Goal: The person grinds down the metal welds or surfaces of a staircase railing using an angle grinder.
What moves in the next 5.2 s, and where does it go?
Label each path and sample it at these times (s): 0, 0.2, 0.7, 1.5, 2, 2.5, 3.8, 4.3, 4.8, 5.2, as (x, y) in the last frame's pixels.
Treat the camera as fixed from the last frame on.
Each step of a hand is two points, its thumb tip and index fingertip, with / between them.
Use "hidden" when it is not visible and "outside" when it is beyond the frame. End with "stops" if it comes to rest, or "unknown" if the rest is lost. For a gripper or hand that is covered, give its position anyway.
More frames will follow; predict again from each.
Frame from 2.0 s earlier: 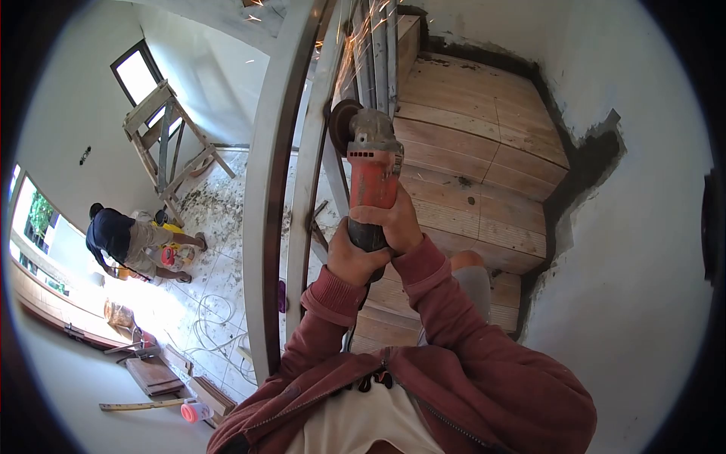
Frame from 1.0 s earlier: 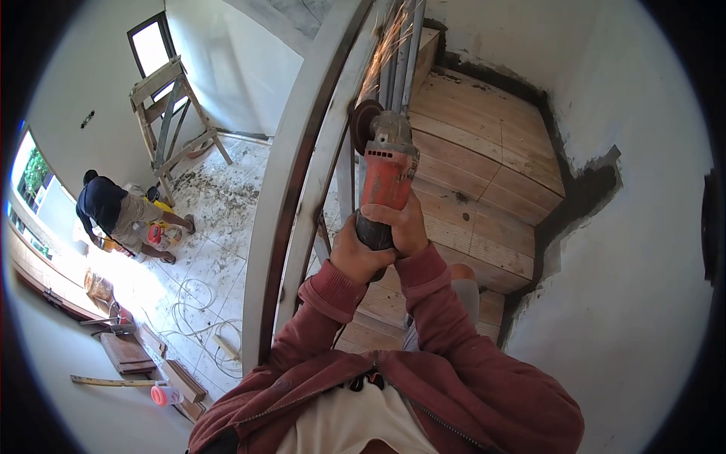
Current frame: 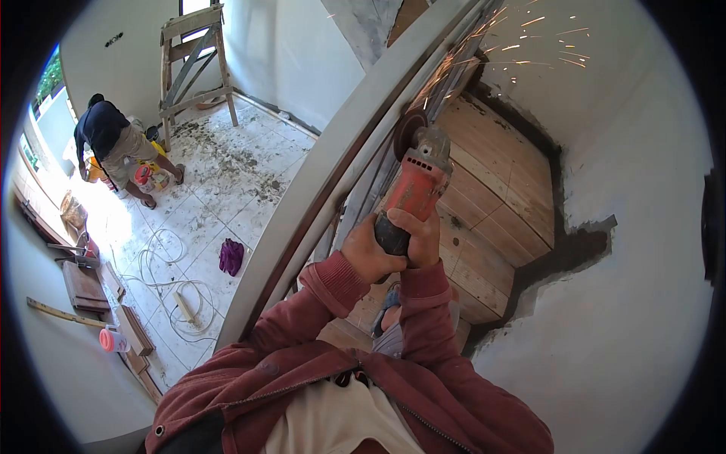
red angle grinder: (414, 185) (415, 184) (413, 187) (416, 182) (414, 192) (419, 199) (416, 186) (419, 185) (416, 192) (417, 182)
left hand: (402, 261)/(383, 223) (404, 262)/(384, 227) (401, 264)/(383, 226) (403, 263)/(384, 224) (404, 266)/(387, 231) (407, 267)/(393, 229) (410, 257)/(398, 216) (409, 254)/(397, 216) (411, 260)/(399, 222) (411, 253)/(399, 213)

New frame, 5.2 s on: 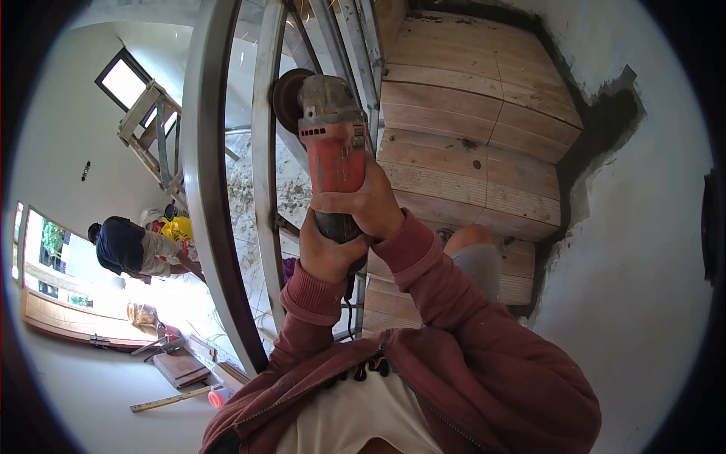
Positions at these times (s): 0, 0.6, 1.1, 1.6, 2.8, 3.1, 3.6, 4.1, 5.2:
red angle grinder: (335, 155) (336, 157) (359, 174) (330, 163) (443, 279) (463, 253) (514, 160) (393, 16) (352, 44)
left hand: (368, 236)/(342, 195) (368, 237)/(342, 198) (379, 257)/(355, 222) (364, 249)/(340, 217) (440, 346)/(433, 313) (472, 317)/(465, 285) (566, 249)/(528, 209) (484, 108)/(438, 92) (412, 111)/(381, 95)
right hand: (318, 200)/(328, 161) (317, 202)/(327, 161) (334, 219)/(348, 179) (315, 209)/(322, 179) (418, 315)/(439, 282) (450, 285)/(462, 253) (521, 204)/(506, 164) (385, 40)/(386, 28) (335, 61)/(351, 46)

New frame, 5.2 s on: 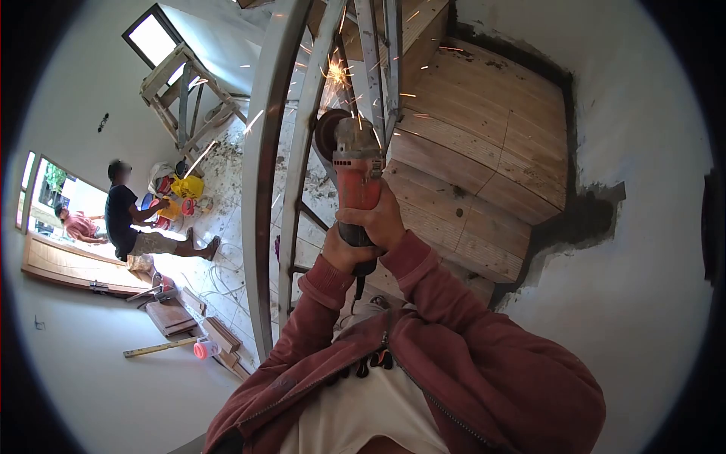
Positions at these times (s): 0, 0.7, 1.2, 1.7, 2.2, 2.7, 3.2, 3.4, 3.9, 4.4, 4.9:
red angle grinder: (357, 183) (365, 187) (353, 191) (348, 194) stops
left hand: (380, 253)/(370, 221) (374, 257)/(366, 225) (368, 261)/(355, 229) (366, 261)/(354, 230) (360, 264)/(348, 233) stops
right hand: (341, 213)/(357, 182) (341, 215)/(361, 190) (332, 219)/(351, 191) (326, 224)/(346, 192) stops

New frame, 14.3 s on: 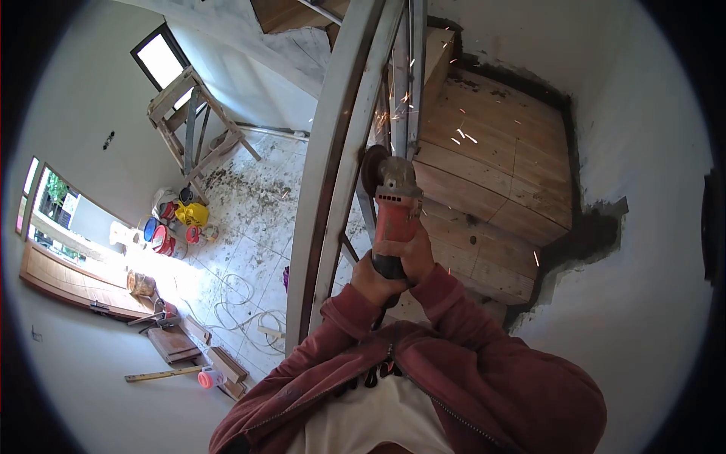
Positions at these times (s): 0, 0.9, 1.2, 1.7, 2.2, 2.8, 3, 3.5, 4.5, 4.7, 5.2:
red angle grinder: (395, 216) (394, 220) (394, 221) (395, 219) (396, 216) (396, 214) (396, 213) (396, 214) (409, 219) (429, 229) (445, 251)
left hand: (409, 283)/(390, 254) (408, 286)/(389, 256) (408, 287)/(389, 257) (409, 286)/(390, 256) (408, 282)/(395, 256) (408, 281)/(394, 254) (408, 280)/(394, 255) (409, 281)/(395, 255) (417, 288)/(403, 258) (436, 295)/(422, 262) (457, 310)/(450, 280)

